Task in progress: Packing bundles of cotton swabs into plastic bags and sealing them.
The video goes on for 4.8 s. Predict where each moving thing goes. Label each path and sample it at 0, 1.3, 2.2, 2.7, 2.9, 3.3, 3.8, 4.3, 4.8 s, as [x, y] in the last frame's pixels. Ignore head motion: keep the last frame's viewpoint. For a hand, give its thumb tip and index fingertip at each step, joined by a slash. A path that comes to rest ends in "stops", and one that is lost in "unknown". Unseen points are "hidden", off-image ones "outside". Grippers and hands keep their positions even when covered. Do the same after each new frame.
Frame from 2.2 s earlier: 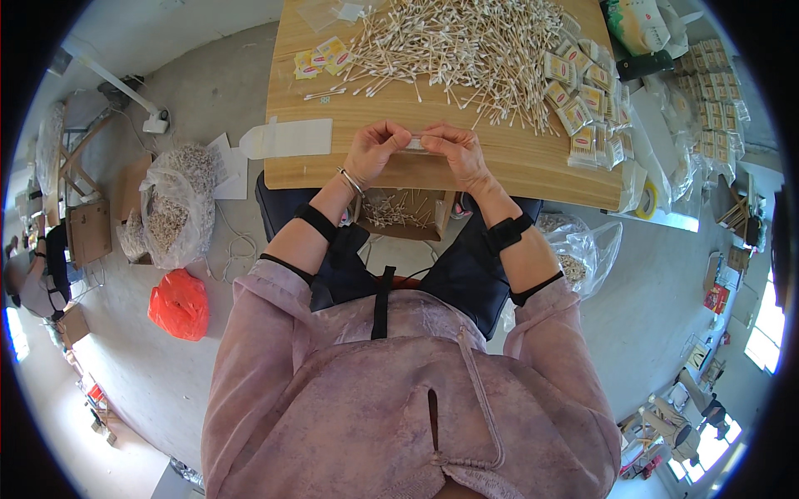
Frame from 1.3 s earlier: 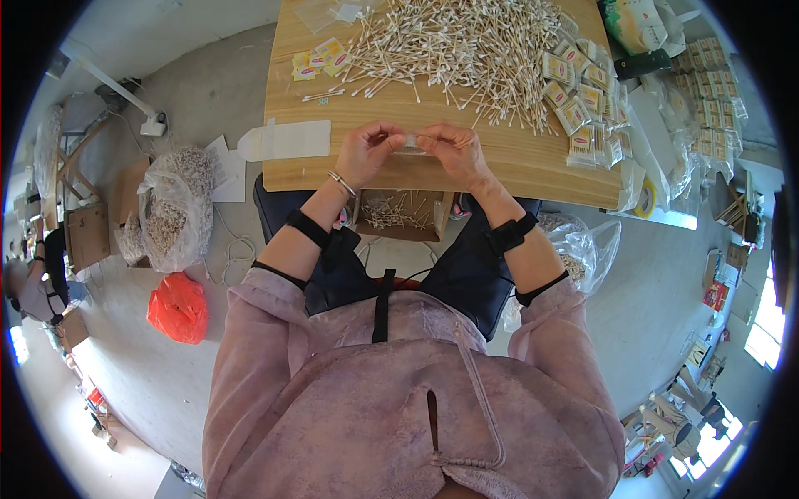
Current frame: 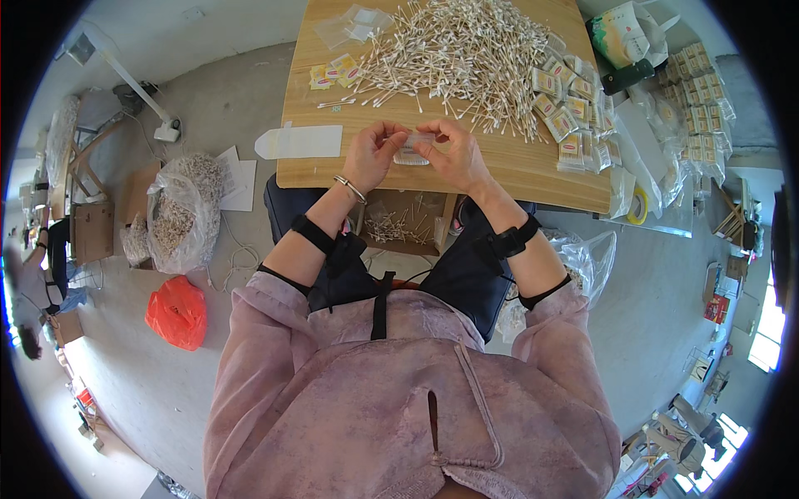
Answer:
clear pack of cotton swabs with yellow label: [411, 150] [421, 165] [435, 181] [437, 183] [434, 183] [434, 188] [438, 188] [446, 188] [450, 189]
left hand: [404, 137]/[406, 136] [417, 127]/[418, 135] [448, 205]/[454, 186] [449, 212]/[443, 187] [448, 218]/[443, 190] [457, 227]/[463, 199] [453, 223]/[460, 196] [440, 217]/[455, 188] [448, 213]/[455, 189]
right hand: [419, 142]/[420, 136] [440, 137]/[440, 141] [433, 137]/[408, 145] [428, 143]/[406, 154] [428, 143]/[404, 152] [434, 139]/[396, 146] [439, 141]/[402, 156] [432, 141]/[414, 155] [437, 137]/[421, 153]

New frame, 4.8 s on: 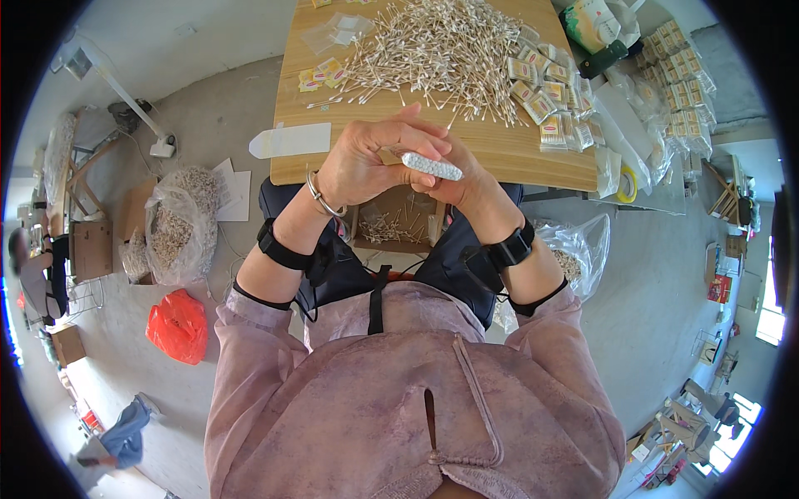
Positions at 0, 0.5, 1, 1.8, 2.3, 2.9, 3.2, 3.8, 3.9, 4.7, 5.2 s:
clear pack of cotton swabs with yellow label: [431, 165] [424, 166] [421, 162] [431, 162] [434, 162] [435, 162] [431, 165] [429, 166] [414, 173] [387, 144] [382, 145]
left hand: [430, 184]/[434, 159] [438, 193]/[444, 167] [443, 186]/[446, 167] [440, 188]/[442, 148] [428, 186]/[432, 162] [436, 189]/[449, 138] [441, 193]/[452, 171] [439, 186]/[450, 164] [421, 183]/[436, 169] [386, 148]/[380, 136] [386, 150]/[382, 140]
right hand: [416, 122]/[402, 136] [413, 119]/[384, 129] [416, 123]/[390, 131] [416, 120]/[399, 131] [417, 127]/[407, 137] [416, 122]/[404, 138] [424, 129]/[401, 136] [427, 119]/[397, 129] [414, 124]/[392, 135] [396, 150]/[395, 136] [394, 149]/[388, 135]

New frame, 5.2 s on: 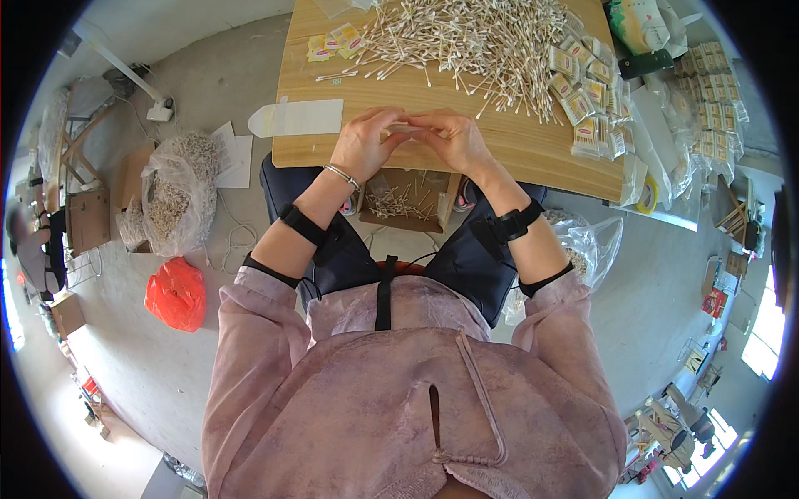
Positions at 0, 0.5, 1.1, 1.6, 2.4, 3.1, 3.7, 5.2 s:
left hand: [406, 135]/[402, 123] [399, 127]/[399, 126] [407, 128]/[402, 126] [400, 129]/[404, 127] [405, 114]/[405, 104] [408, 122]/[410, 116] [402, 144]/[400, 133] [399, 135]/[409, 130]
right hand: [414, 134]/[409, 118] [412, 127]/[409, 119] [416, 131]/[406, 118] [426, 131]/[418, 120] [419, 113]/[418, 119] [420, 121]/[422, 125] [421, 139]/[421, 135] [420, 140]/[419, 141]

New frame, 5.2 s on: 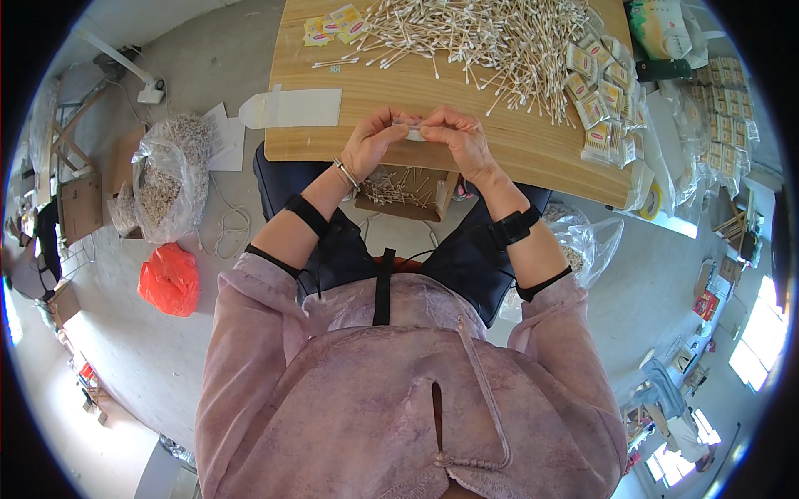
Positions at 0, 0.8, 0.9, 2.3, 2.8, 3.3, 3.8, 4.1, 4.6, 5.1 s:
left hand: [403, 128]/[413, 122] [410, 121]/[415, 111] [410, 121]/[415, 111] [405, 128]/[417, 119] [399, 131]/[413, 124] [399, 128]/[410, 120] [415, 114]/[412, 108] [418, 114]/[413, 108] [409, 106]/[415, 108] [408, 111]/[409, 116]
right hand: [425, 134]/[423, 135] [429, 126]/[430, 118] [429, 127]/[430, 119] [436, 129]/[429, 119] [436, 132]/[429, 120] [434, 131]/[427, 120] [430, 120]/[428, 111] [424, 119]/[428, 112] [428, 113]/[425, 115] [426, 118]/[424, 119]

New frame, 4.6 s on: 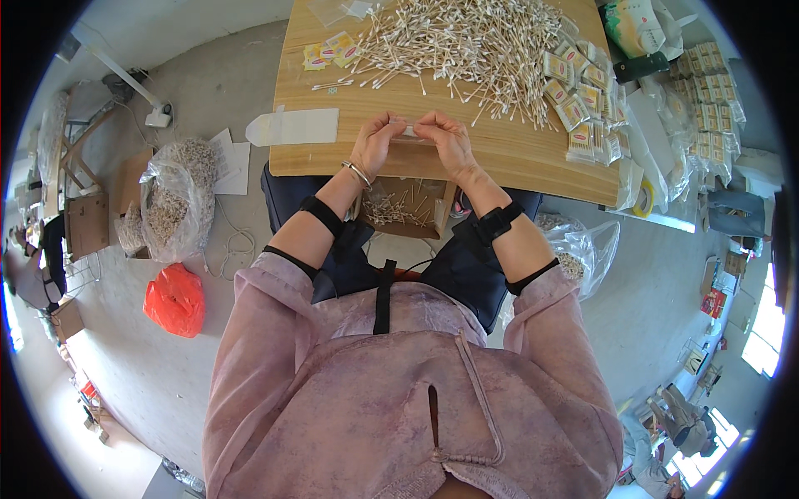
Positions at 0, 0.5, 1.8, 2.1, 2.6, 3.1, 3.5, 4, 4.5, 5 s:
clear pack of cotton swabs with yellow label: [409, 133] [408, 138] [410, 134] [411, 137] [407, 138] [420, 149] [453, 162] [446, 195] [451, 203] [506, 140]
left hand: [401, 124]/[406, 125] [400, 128]/[401, 133] [402, 124]/[406, 128] [404, 127]/[405, 131] [402, 122]/[400, 121] [406, 116]/[411, 121] [420, 153]/[421, 110] [456, 244]/[467, 214] [469, 245]/[477, 217] [424, 163]/[414, 121]
right hand: [418, 129]/[415, 131] [416, 134]/[415, 135] [418, 133]/[416, 136] [418, 128]/[416, 130] [413, 127]/[417, 115] [443, 118]/[435, 119] [456, 121]/[441, 129] [436, 156]/[422, 163] [437, 155]/[421, 166] [529, 141]/[526, 156]

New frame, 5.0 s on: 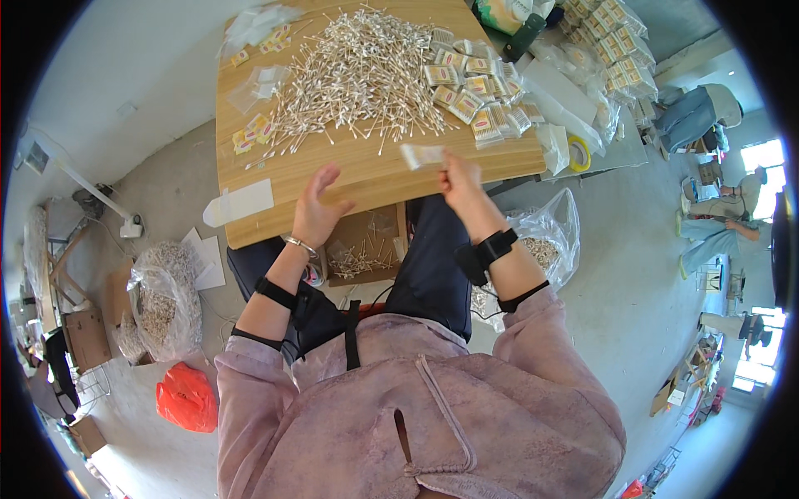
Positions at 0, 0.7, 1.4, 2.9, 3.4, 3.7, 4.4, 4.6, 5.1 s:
empty clear plastic bag: hidden [267, 91] [267, 91] [287, 145] [312, 137] [292, 169] [209, 199] [205, 203] [204, 208]
left hand: [351, 199]/[333, 168] [323, 197]/[322, 195] [337, 208]/[336, 205] [273, 167]/[275, 166] [275, 160]/[270, 154] [281, 172]/[284, 173] [201, 213]/[206, 213] [209, 217]/[217, 221] [209, 220]/[219, 219]
right hand: [443, 148]/[444, 162] [374, 95]/[374, 97] [298, 85]/[303, 81] [306, 126]/[309, 127] [319, 118]/[321, 115] [284, 142]/[283, 137] [216, 200]/[221, 202] [214, 202]/[220, 201] [204, 210]/[213, 202]

